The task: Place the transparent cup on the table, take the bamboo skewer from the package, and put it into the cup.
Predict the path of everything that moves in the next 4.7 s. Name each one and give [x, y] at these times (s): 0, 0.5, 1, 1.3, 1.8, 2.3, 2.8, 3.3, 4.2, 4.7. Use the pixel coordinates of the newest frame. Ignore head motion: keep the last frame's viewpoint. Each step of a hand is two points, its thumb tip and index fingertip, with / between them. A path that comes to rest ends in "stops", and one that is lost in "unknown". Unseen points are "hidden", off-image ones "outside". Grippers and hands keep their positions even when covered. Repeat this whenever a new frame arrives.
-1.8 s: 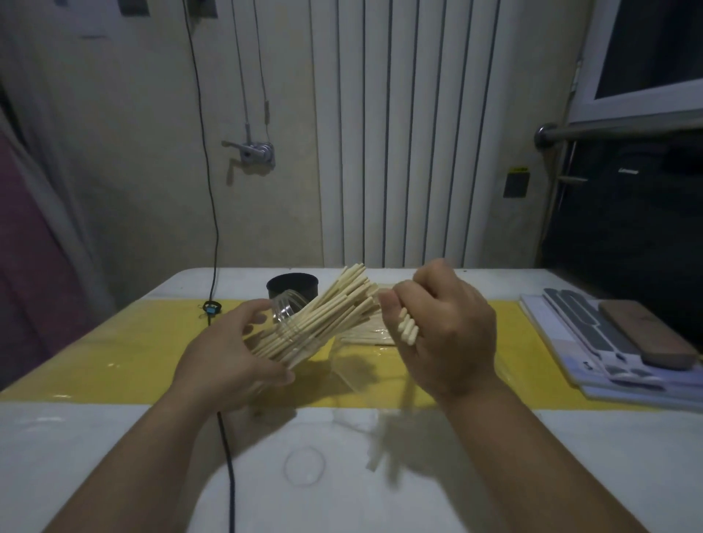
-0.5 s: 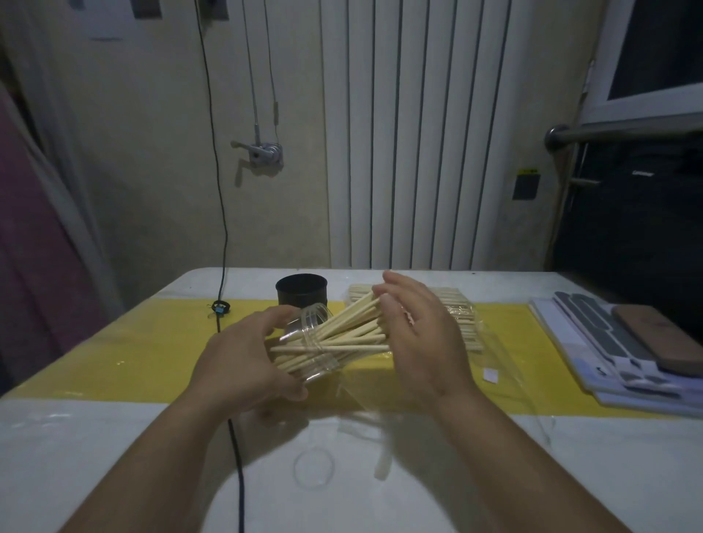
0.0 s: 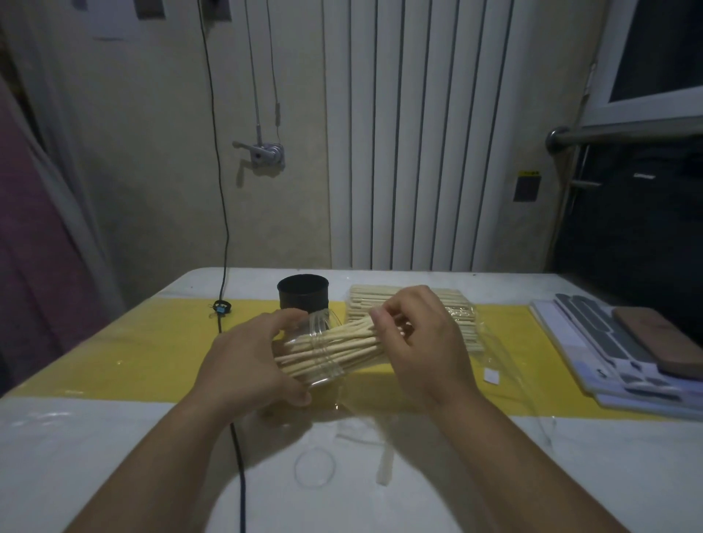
transparent cup: [294, 356] [286, 346] [280, 343] [280, 343] [279, 342] [280, 343] [280, 343] [281, 343] [285, 347] [292, 352]
bunch of bamboo skewers: hidden hidden hidden hidden [417, 348] [422, 351] [434, 373] [449, 356] [458, 289] [402, 311]
left hand: [308, 403]/[307, 312] [306, 390]/[296, 307] [305, 381]/[290, 303] [305, 379]/[288, 301] [304, 381]/[290, 304] [306, 379]/[288, 300] [306, 379]/[290, 302] [305, 381]/[289, 302] [306, 390]/[297, 304] [307, 397]/[301, 307]
right hand: [377, 307]/[380, 319] [432, 312]/[419, 320] [387, 370]/[379, 336] [386, 353]/[378, 343] [383, 341]/[380, 336] [386, 348]/[377, 346] [380, 342]/[379, 344] [395, 350]/[421, 357] [473, 250]/[443, 271] [423, 272]/[407, 303]

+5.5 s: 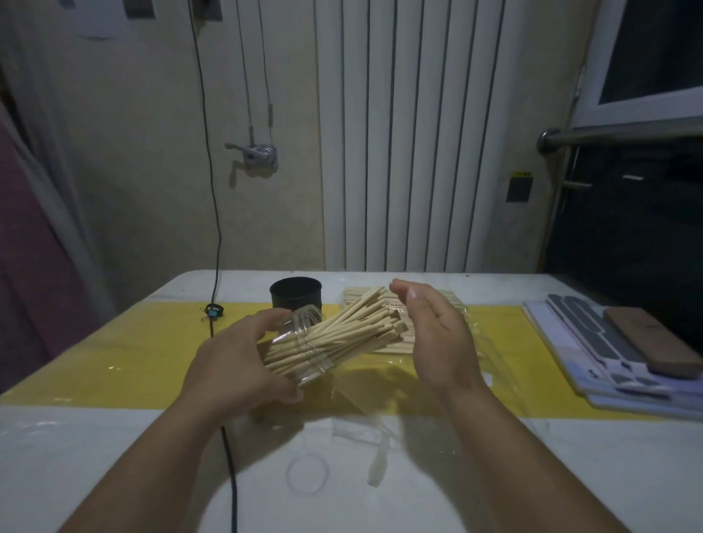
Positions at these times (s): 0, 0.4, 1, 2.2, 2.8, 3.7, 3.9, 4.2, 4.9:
transparent cup: [281, 354] [277, 351] [271, 345] [271, 345] [273, 346] [275, 349] [277, 351] [283, 355] [284, 356]
bunch of bamboo skewers: hidden hidden hidden [408, 353] [430, 392] [415, 323] [425, 299] [406, 306] [337, 333]
left hand: [299, 402]/[294, 311] [298, 396]/[289, 308] [295, 382]/[277, 304] [295, 383]/[277, 304] [299, 385]/[286, 311] [298, 393]/[289, 314] [298, 396]/[292, 312] [300, 401]/[297, 310] [297, 402]/[296, 313]
right hand: [411, 290]/[386, 285] [416, 342]/[403, 352] [384, 372]/[372, 353] [369, 353]/[371, 347] [377, 378]/[379, 377] [402, 276]/[409, 299] [414, 271]/[401, 278] [423, 262]/[402, 296] [384, 287]/[359, 282]

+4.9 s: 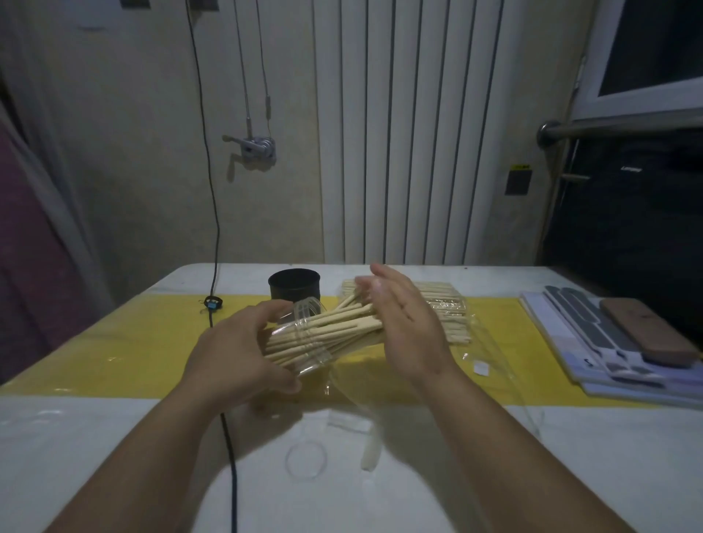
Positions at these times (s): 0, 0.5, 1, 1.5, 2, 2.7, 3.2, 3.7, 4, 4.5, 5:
transparent cup: [282, 345] [275, 340] [272, 335] [271, 335] [270, 335] [271, 334] [271, 334] [273, 338] [277, 341] stops
bunch of bamboo skewers: hidden hidden hidden hidden [411, 339] [416, 355] [439, 352] [440, 312] [431, 281] [374, 307] [332, 323]
left hand: [296, 390]/[295, 303] [295, 380]/[286, 299] [295, 373]/[278, 296] [295, 373]/[280, 296] [294, 374]/[280, 297] [296, 371]/[279, 296] [296, 372]/[277, 295] [296, 380]/[283, 300] [295, 385]/[288, 301] stops
right hand: [381, 276]/[357, 272] [411, 299]/[395, 303] [384, 360]/[380, 328] [393, 354]/[383, 336] [367, 341]/[369, 333] [378, 344]/[371, 336] [384, 354]/[409, 356] [432, 262]/[424, 286] [449, 245]/[423, 268] [374, 270]/[371, 289] [387, 275]/[363, 261]

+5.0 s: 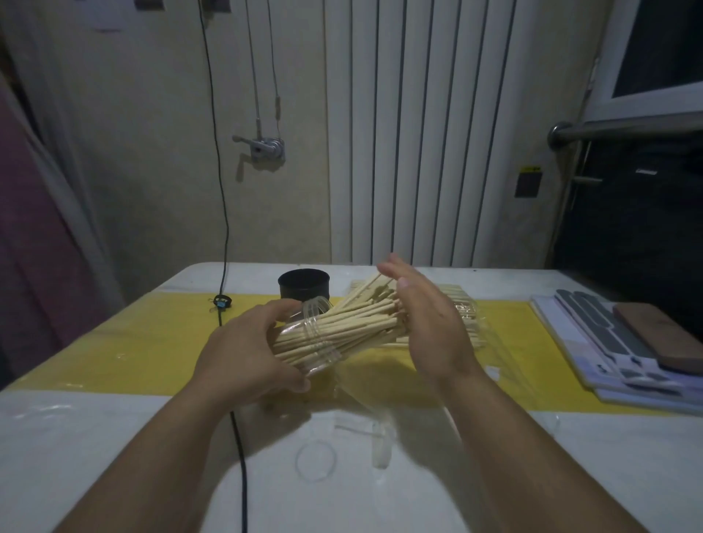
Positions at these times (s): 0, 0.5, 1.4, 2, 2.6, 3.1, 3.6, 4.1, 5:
transparent cup: [290, 344] [285, 336] [281, 334] [281, 333] [282, 333] [282, 333] [283, 334] [284, 335] [288, 342]
bunch of bamboo skewers: hidden hidden hidden hidden [420, 344] [428, 350] [436, 379] [439, 341] [427, 295]
left hand: [306, 389]/[303, 303] [304, 378]/[294, 299] [305, 375]/[293, 299] [302, 374]/[289, 296] [304, 375]/[294, 299] [304, 374]/[290, 295] [305, 373]/[292, 300] [306, 375]/[289, 295] [308, 387]/[301, 302]
right hand: [399, 277]/[374, 262] [414, 330]/[406, 346] [389, 353]/[374, 336] [380, 340]/[379, 336] [377, 344]/[380, 337] [391, 339]/[382, 330] [374, 353]/[380, 357] [385, 338]/[403, 344] [458, 251]/[425, 286]

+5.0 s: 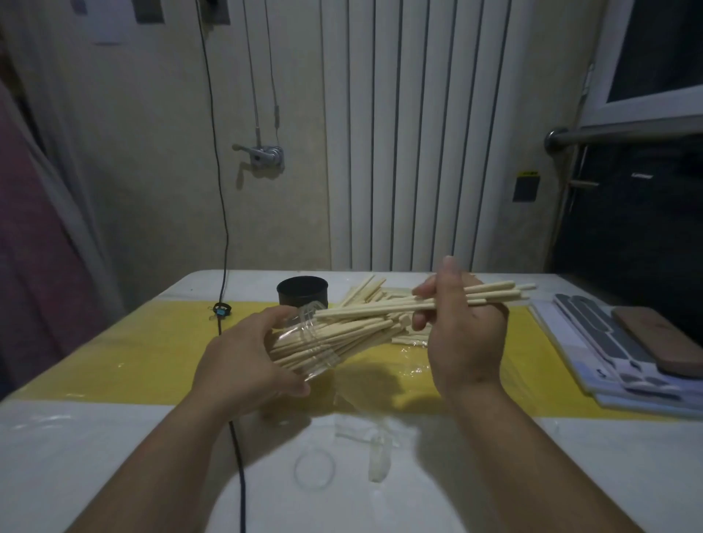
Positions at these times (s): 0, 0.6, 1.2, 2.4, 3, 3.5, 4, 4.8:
transparent cup: [287, 351] [291, 353] [283, 344] stops
bunch of bamboo skewers: [423, 302] [357, 324] hidden hidden hidden hidden hidden hidden
bunch of bamboo skewers: hidden hidden hidden hidden [418, 346] [419, 350] [421, 362] [437, 381]
left hand: [306, 396]/[300, 310] [307, 398]/[305, 311] [302, 387]/[293, 307] [301, 379]/[282, 302] stops
right hand: [453, 258]/[421, 293] [387, 278]/[404, 261] [416, 316]/[400, 320] [383, 358]/[380, 336] [376, 346]/[379, 344] [366, 356]/[378, 349] [373, 350]/[369, 343] [354, 362]/[373, 358]

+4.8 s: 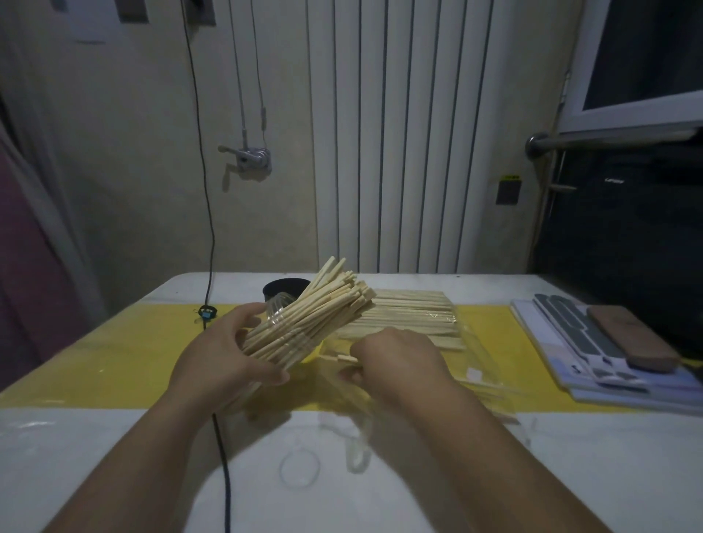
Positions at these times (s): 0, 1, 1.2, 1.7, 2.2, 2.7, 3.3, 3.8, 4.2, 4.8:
bunch of bamboo skewers: [420, 379] [422, 284] [415, 298] [399, 299] [332, 322] hidden hidden hidden hidden hidden
left hand: [286, 382]/[272, 306] [291, 395]/[287, 317] [288, 393]/[285, 312] [288, 397]/[286, 312] [290, 396]/[286, 312] [289, 392]/[283, 311] [286, 384]/[276, 308] [287, 380]/[270, 306] stops
right hand: [339, 361]/[358, 358] [436, 248]/[410, 267] [457, 251]/[419, 285] [427, 254]/[403, 285] [365, 280]/[372, 271] [404, 283]/[379, 273] [364, 366]/[362, 336] [381, 356]/[375, 337] [366, 344]/[368, 339] [363, 353]/[366, 345]

